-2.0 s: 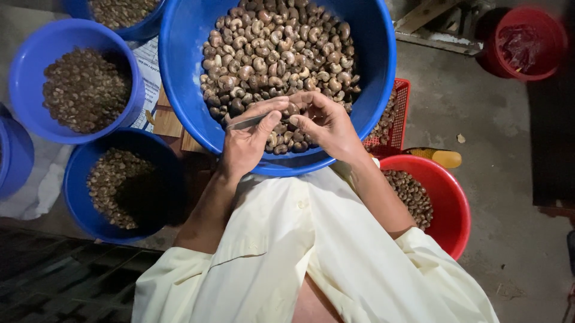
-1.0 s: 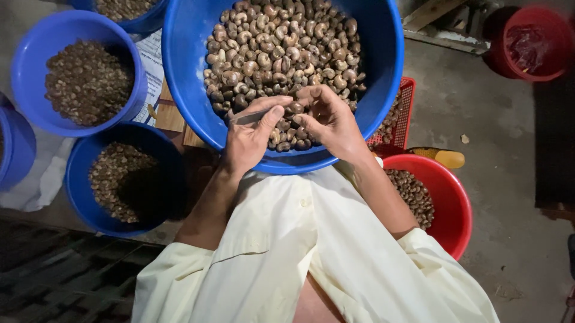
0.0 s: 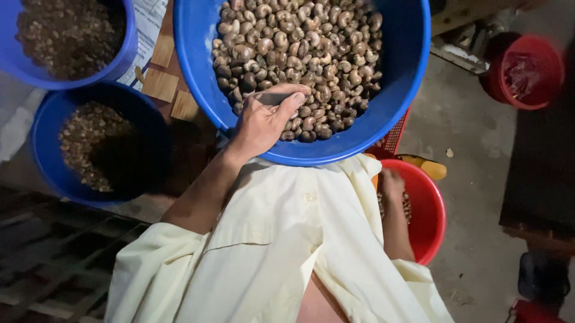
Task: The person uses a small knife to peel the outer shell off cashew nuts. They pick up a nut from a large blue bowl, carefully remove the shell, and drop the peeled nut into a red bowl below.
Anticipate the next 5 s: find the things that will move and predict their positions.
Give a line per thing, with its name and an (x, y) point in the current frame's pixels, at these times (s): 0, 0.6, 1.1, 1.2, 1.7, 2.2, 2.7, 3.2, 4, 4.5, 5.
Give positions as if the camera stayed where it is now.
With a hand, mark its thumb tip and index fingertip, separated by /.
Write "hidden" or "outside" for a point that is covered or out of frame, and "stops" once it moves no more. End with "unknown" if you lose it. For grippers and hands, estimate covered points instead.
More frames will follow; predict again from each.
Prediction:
left hand: (301, 98)/(308, 93) (300, 94)/(310, 87) (305, 98)/(314, 92) (305, 95)/(314, 88) (308, 94)/(317, 88) (309, 97)/(319, 91) (308, 97)/(321, 90) (305, 95)/(314, 87) (309, 97)/(317, 92) (303, 92)/(314, 85) (304, 95)/(314, 87)
right hand: (377, 166)/(381, 168) (437, 100)/(440, 89) (324, 96)/(321, 88) (325, 94)/(322, 84) (314, 105)/(318, 82) (313, 108)/(318, 82) (316, 104)/(318, 80) (315, 106)/(318, 80) (315, 107)/(318, 77) (318, 105)/(317, 76) (320, 103)/(318, 75)

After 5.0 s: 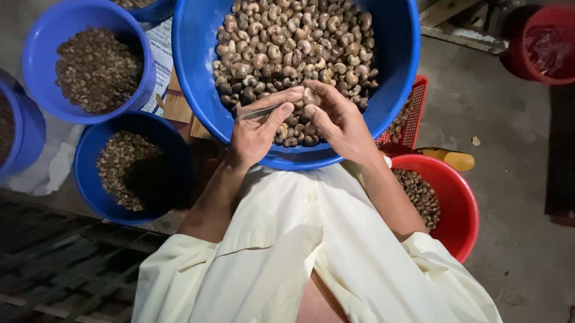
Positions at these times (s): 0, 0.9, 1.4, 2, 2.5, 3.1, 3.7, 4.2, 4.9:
small metal knife: (261, 112) (264, 115) (267, 119) (264, 118) (263, 115) (262, 112) (266, 109) (273, 110) (269, 113)
cashew nut: (308, 98) (309, 98) (311, 100) (311, 102) (309, 101) (326, 92) hidden hidden hidden
left hand: (290, 104)/(299, 95) (293, 109)/(301, 98) (297, 110)/(307, 100) (295, 108)/(303, 99) (293, 106)/(300, 98) (289, 104)/(298, 96) (291, 101)/(300, 93) (303, 104)/(309, 97) (296, 108)/(303, 98)
right hand: (310, 109)/(305, 83) (310, 112)/(302, 89) (310, 110)/(300, 91) (306, 112)/(299, 88) (304, 114)/(304, 88) (322, 101)/(332, 85) (397, 168)/(406, 171) (444, 104)/(456, 90) (349, 86)/(355, 79)

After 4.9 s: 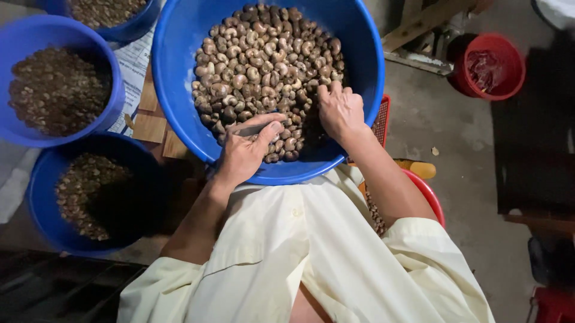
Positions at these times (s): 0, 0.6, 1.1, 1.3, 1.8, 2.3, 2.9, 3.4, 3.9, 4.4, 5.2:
small metal knife: (252, 130) (245, 128) (249, 132) (248, 132) (249, 135) (242, 131) (244, 131) (243, 132) (242, 130) (241, 127) (246, 131)
cashew nut: hidden (293, 107) (291, 114) (291, 113) (288, 116) (285, 120) (288, 122) (286, 120) (285, 121) (284, 119) (289, 116)
right hand: (323, 103)/(328, 97) (294, 117)/(291, 95) (291, 120)/(283, 109) (295, 118)/(287, 107) (288, 127)/(285, 105) (285, 131)/(285, 106) (281, 130)/(288, 108) (281, 130)/(288, 111) (278, 131)/(288, 111) (279, 130)/(289, 112) (288, 124)/(287, 103)

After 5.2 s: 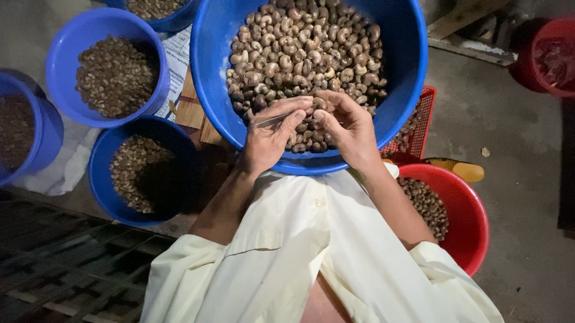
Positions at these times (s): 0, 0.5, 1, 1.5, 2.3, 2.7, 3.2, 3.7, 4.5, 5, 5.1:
small metal knife: (274, 119) (272, 119) (272, 119) (274, 121) (272, 119) (274, 115) (261, 92) (254, 47) (265, 60) (270, 67) (276, 67)
cashew nut: (318, 105) (317, 106) (314, 110) (315, 111) (317, 109) (442, 105) hidden hidden hidden hidden hidden
left hand: (302, 111)/(309, 102) (299, 110)/(308, 101) (302, 111)/(309, 103) (304, 113)/(311, 105) (300, 110)/(307, 102) (298, 109)/(307, 104) (287, 87)/(298, 81) (276, 38)/(281, 24) (283, 46)/(285, 35) (301, 51)/(307, 42) (310, 52)/(317, 42)
right hand: (317, 113)/(318, 92) (314, 114)/(318, 94) (315, 116)/(316, 95) (313, 119)/(315, 95) (313, 118)/(317, 97) (446, 103)/(451, 96) (403, 185)/(413, 188) (456, 108)/(471, 95) (313, 81)/(311, 66) (315, 57)/(322, 48) (321, 57)/(325, 43)

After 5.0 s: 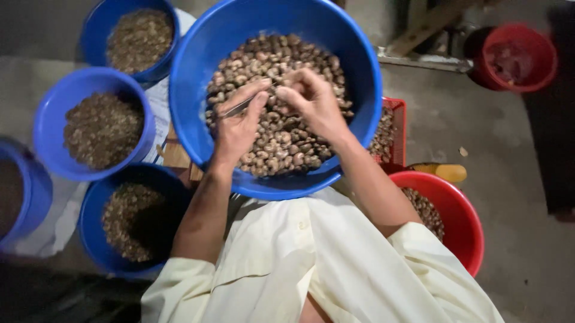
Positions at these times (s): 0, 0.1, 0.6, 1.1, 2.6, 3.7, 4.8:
small metal knife: (239, 107) (244, 107) (245, 102) (259, 100) (245, 104) (243, 102) (242, 100)
cashew nut: (278, 88) (282, 85) (283, 88) (294, 85) (279, 94) (277, 94) (324, 101)
left hand: (264, 90)/(268, 82) (272, 90)/(277, 81) (273, 89)/(277, 82) (277, 91)/(277, 86) (268, 97)/(276, 88) (266, 97)/(275, 87) (260, 93)/(267, 85)
right hand: (280, 92)/(286, 84) (286, 91)/(288, 79) (286, 87)/(287, 79) (298, 92)/(300, 90) (276, 100)/(283, 89) (275, 100)/(276, 82) (330, 95)/(332, 86)

